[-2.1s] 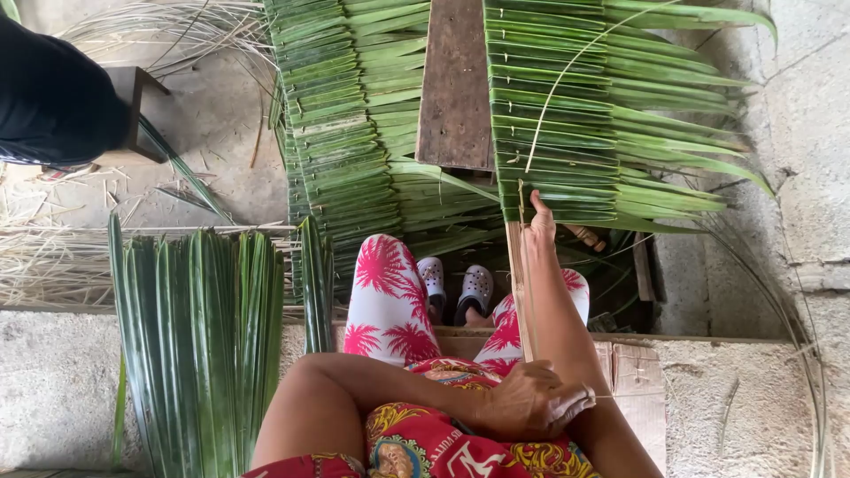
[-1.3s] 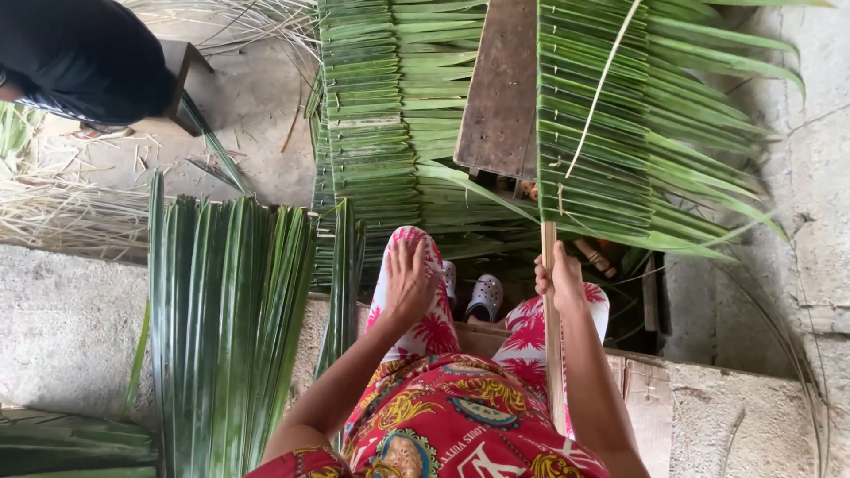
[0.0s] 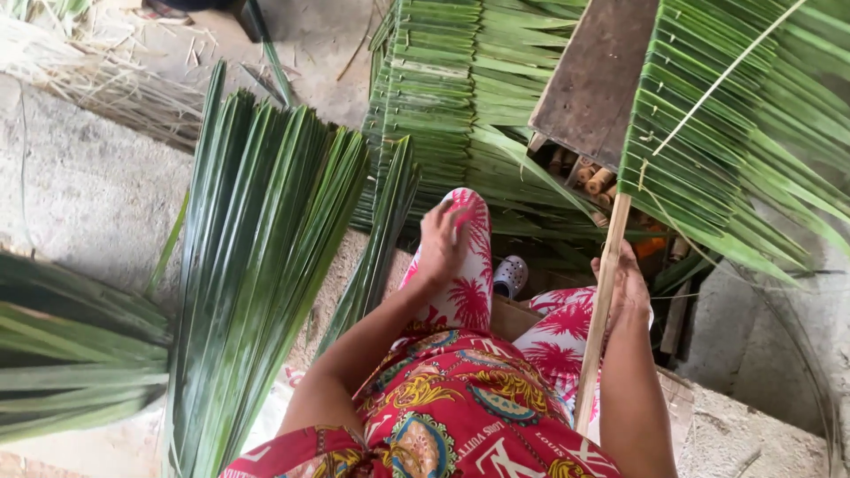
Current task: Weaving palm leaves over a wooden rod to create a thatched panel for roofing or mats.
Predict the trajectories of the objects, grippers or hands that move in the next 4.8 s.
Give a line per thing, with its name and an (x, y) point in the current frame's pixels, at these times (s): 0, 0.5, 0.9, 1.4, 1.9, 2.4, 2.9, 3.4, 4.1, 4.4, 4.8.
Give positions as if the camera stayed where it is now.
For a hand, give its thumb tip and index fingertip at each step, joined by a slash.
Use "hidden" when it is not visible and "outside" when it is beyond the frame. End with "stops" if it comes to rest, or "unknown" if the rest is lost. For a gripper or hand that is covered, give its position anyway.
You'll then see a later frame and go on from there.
thatched palm panel on wooden rod: (704, 119) (699, 110) (691, 106) (693, 108) (689, 111) (692, 112) (702, 118) stops
green palm leaf: hidden hidden hidden hidden (246, 272) (247, 242) (341, 302) (379, 298) (386, 302) stops
green palm leaf: hidden hidden hidden hidden hidden hidden hidden hidden (323, 239) (303, 233) (386, 272)
left hand: (470, 223)/(469, 208) (304, 236)/(287, 223) (289, 235)/(252, 230) (296, 233)/(257, 233) (289, 229)/(248, 220) (276, 221)/(246, 223) (390, 259)/(372, 261) (396, 251)/(377, 246) (331, 212)/(327, 195) (328, 206)/(332, 186) (393, 262)/(398, 243)
right hand: (618, 248)/(616, 238) (630, 245)/(625, 237) (627, 245)/(621, 239) (628, 244)/(613, 242) (629, 244)/(616, 241) (627, 244)/(612, 245) (645, 272)/(643, 262) (426, 230)/(417, 222) (428, 239)/(425, 236) (436, 243)/(432, 240) (436, 246)/(434, 240)

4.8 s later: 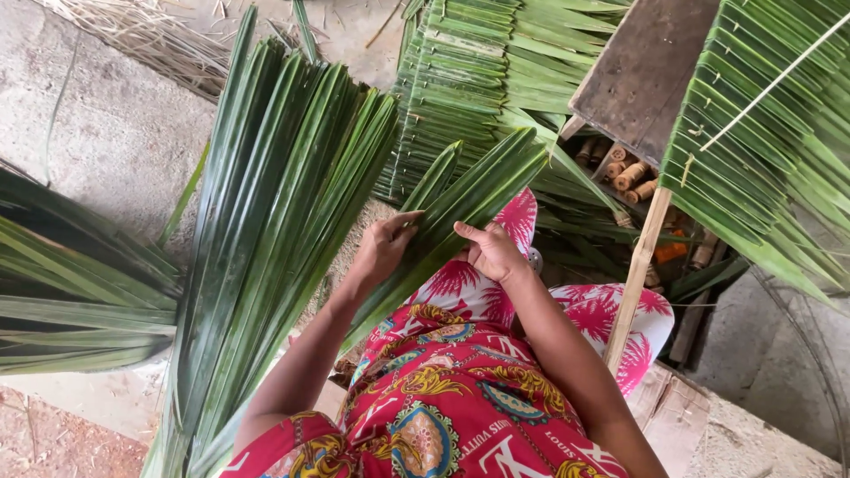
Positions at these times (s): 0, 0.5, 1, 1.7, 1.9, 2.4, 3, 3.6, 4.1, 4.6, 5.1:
green palm leaf: (405, 279) (403, 283) (409, 275) (536, 213) (549, 192) (556, 185) (557, 180) (551, 175) (541, 177) (674, 230) (707, 261)
green palm leaf: (405, 250) (403, 259) (409, 259) (538, 188) (554, 176) (566, 172) (567, 169) (560, 163) (549, 165) (682, 224) (714, 253)
left hand: (416, 238)/(422, 220) (414, 239)/(423, 220) (418, 237)/(430, 218) (569, 290)/(580, 257) (594, 286)/(606, 260) (633, 237)/(654, 210) (646, 232)/(672, 202) (632, 196)/(630, 186) (621, 200)/(604, 202) (651, 205)/(618, 207) (650, 204)/(637, 204)
right hand: (458, 228)/(456, 222) (456, 227)/(453, 223) (459, 219)/(461, 217) (706, 261)/(691, 267) (698, 245)/(683, 252) (682, 223)/(676, 239) (681, 221)/(666, 234) (660, 208)/(654, 220) (669, 208)/(664, 217) (653, 212)/(649, 222) (684, 212)/(670, 231)

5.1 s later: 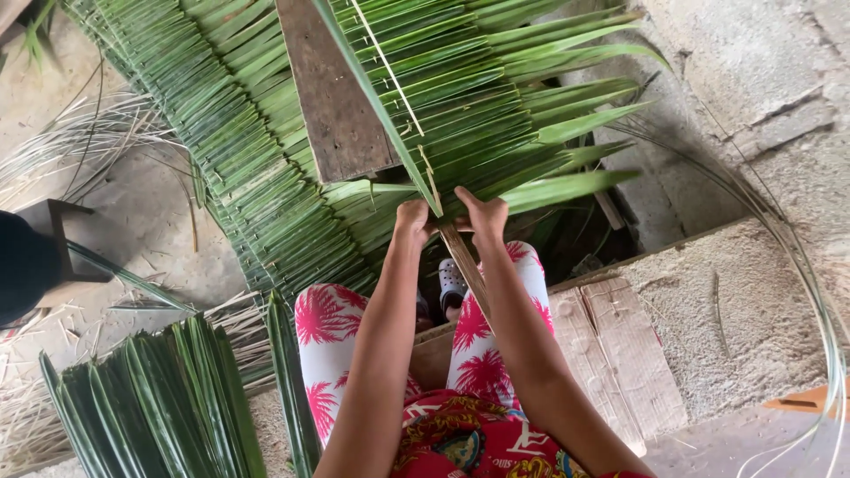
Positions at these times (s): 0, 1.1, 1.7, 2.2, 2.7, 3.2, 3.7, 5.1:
green palm leaf: (511, 197) (534, 188) (548, 195) (534, 175) (530, 169) (528, 175) (529, 183) (517, 182)
green palm leaf: (509, 187) (531, 180) (542, 186) (530, 168) (526, 161) (524, 167) (526, 176) (514, 175)
thin stitching strip: (372, 100) (372, 100) (372, 100) (372, 100) (372, 100) (372, 100) (376, 48) outside
left hand: (437, 198)/(435, 202) (444, 191)/(434, 195) (416, 220)/(447, 220) (427, 220)/(466, 217) (420, 222)/(461, 221) (419, 180)/(426, 195) (404, 158)/(399, 152) (415, 166)/(415, 167)
right hand: (455, 189)/(467, 204) (509, 180)/(523, 195) (506, 180)/(521, 200) (500, 164)/(516, 182) (495, 158)/(510, 177) (490, 170)/(497, 182) (459, 177)/(462, 197) (451, 182)/(460, 199)

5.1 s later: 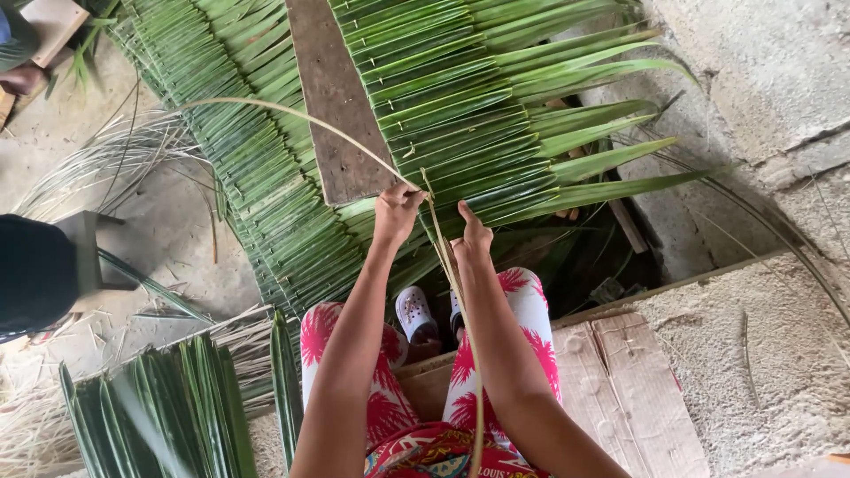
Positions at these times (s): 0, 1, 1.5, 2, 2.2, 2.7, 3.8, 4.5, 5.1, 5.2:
thin stitching strip: (339, 133) (459, 321) (478, 265) (546, 336) (593, 368) (635, 393) (624, 384) (521, 387) (294, 116) (318, 104)
left hand: (424, 194)/(424, 194) (431, 201)/(425, 207) (420, 197)/(419, 201) (451, 239)/(446, 244) (442, 254)/(444, 252) (436, 234)/(441, 232) (445, 237)/(446, 243) (435, 213)/(439, 216) (220, 37)/(238, 43) (250, 11)/(266, 14)

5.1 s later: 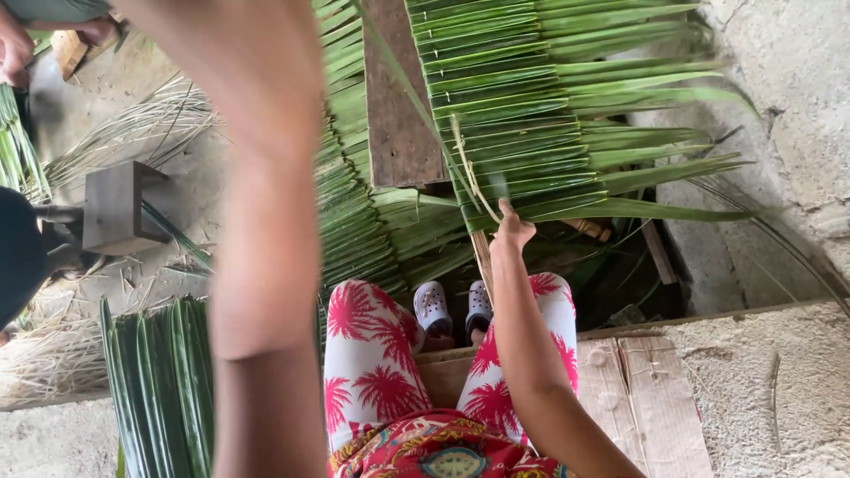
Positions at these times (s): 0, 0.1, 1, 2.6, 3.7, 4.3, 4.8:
thin stitching strip: (414, 93) (422, 88) (462, 143) (482, 142) (490, 153) stops
left hand: (339, 12)/(355, 19) outside (488, 144)/(481, 152) (458, 186)/(457, 187) (483, 237)/(476, 212) (485, 213)/(481, 216) (496, 211)/(475, 188)

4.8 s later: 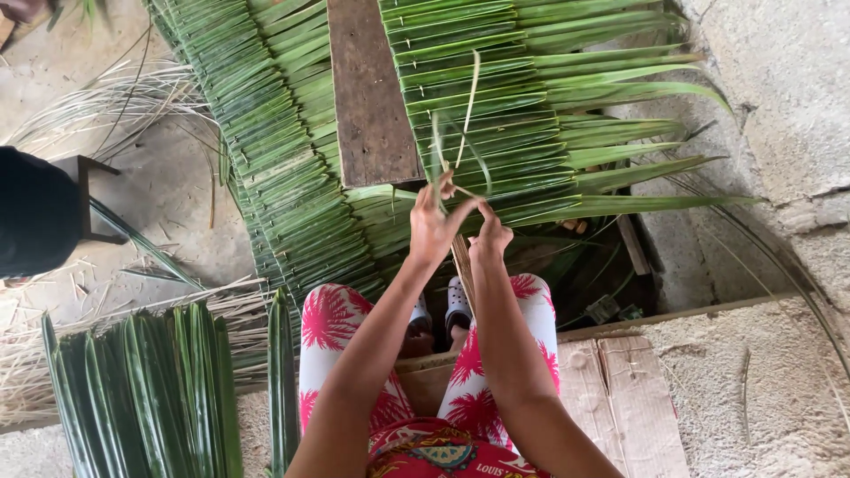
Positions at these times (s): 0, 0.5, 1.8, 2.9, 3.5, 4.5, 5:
thatched palm panel on wooden rod: (491, 113) (487, 105) (488, 104) (492, 105) (486, 104) (469, 106) (447, 100)
green palm leaf: (554, 210) (552, 205) (552, 203) (554, 201) (552, 200) (547, 217) (522, 202)
green palm leaf: (551, 202) (549, 197) (549, 195) (551, 193) (548, 192) (540, 210) (514, 195)
thin stitching strip: (465, 139) (514, 124) (704, 141) (637, 207) (493, 138) (466, 56) (466, 56)
left hand: (477, 203)/(456, 180) (483, 236)/(487, 236) (546, 336)/(557, 300) (531, 347)/(515, 393) (509, 367)/(517, 336) (352, 318)/(324, 291) (357, 316)/(332, 286)
right hand: (478, 197)/(492, 220) (483, 203)/(495, 223) (476, 191)/(484, 212) (479, 193)/(480, 198) (477, 190)/(482, 197) (477, 263)/(472, 291) (448, 236)/(448, 270)

